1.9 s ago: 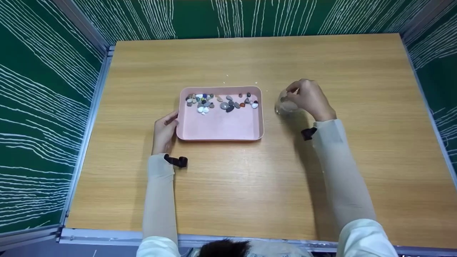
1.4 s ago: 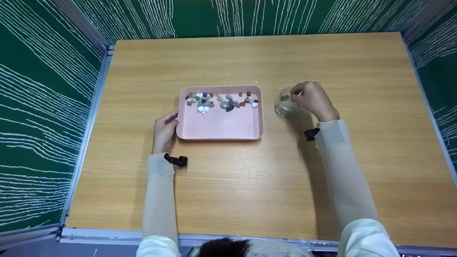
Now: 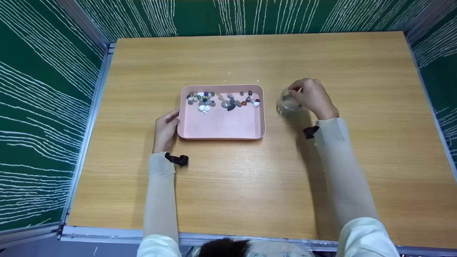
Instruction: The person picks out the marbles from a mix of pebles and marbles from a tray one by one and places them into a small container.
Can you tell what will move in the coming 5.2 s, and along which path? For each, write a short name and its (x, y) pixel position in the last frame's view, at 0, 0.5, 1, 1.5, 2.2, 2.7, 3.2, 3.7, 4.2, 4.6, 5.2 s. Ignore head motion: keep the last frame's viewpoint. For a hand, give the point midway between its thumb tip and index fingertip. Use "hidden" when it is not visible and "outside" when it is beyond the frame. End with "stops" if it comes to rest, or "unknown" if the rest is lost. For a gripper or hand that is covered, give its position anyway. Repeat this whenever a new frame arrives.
right hand: (299, 90) (289, 87) (269, 79) (248, 81) (228, 87) (223, 91) stops

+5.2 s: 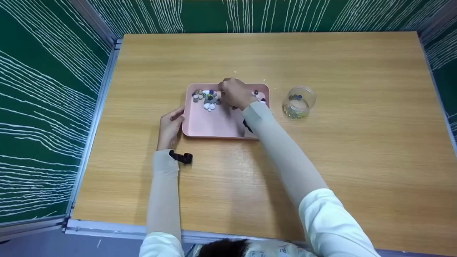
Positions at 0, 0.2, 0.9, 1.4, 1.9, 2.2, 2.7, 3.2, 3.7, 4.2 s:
olive green glass marble: (221, 91) (222, 89) (234, 85) (252, 82) (269, 82) (279, 84) (293, 87) (300, 92) stops
right hand: (230, 92) (230, 92) (240, 88) (257, 85) (275, 84) (284, 86) (298, 93) (305, 96) (305, 99) (308, 96)

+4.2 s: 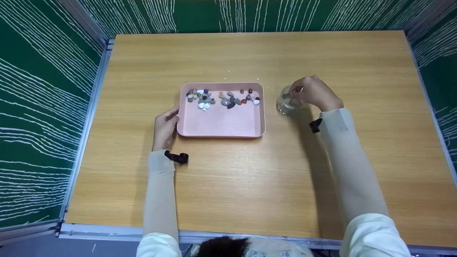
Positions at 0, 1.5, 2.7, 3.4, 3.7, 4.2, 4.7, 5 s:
right hand: (301, 94) (280, 85) (235, 86) (217, 93) (211, 93) (206, 94) (210, 97) (211, 99)

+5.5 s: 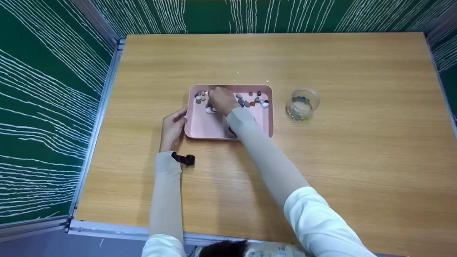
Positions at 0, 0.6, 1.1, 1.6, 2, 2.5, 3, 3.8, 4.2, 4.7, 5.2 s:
dark glass marble with yellow swirl: hidden (215, 97) (219, 94) (224, 90) (234, 88) (249, 85) (262, 84) (284, 86) (296, 89) (302, 93) (305, 96)
right hand: (221, 99) (224, 97) (229, 95) (235, 95) (242, 92) (255, 89) (267, 88) (289, 90) (302, 93) (308, 97) (312, 98)

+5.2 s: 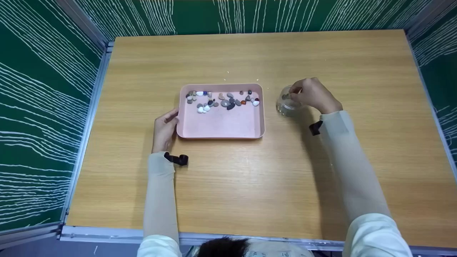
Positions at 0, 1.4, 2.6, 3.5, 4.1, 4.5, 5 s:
right hand: (300, 95) (300, 92) (227, 86) (220, 95) (218, 99) (218, 100) (219, 95)

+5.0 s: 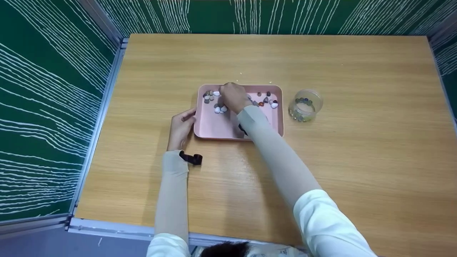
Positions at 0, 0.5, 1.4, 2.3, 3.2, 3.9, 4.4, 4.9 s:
blue glass marble: (221, 93) (223, 89) (245, 82) (281, 85) (306, 96) (303, 103) stops
right hand: (231, 96) (234, 90) (251, 83) (287, 85) (315, 99) (317, 97) (315, 96) (306, 91)

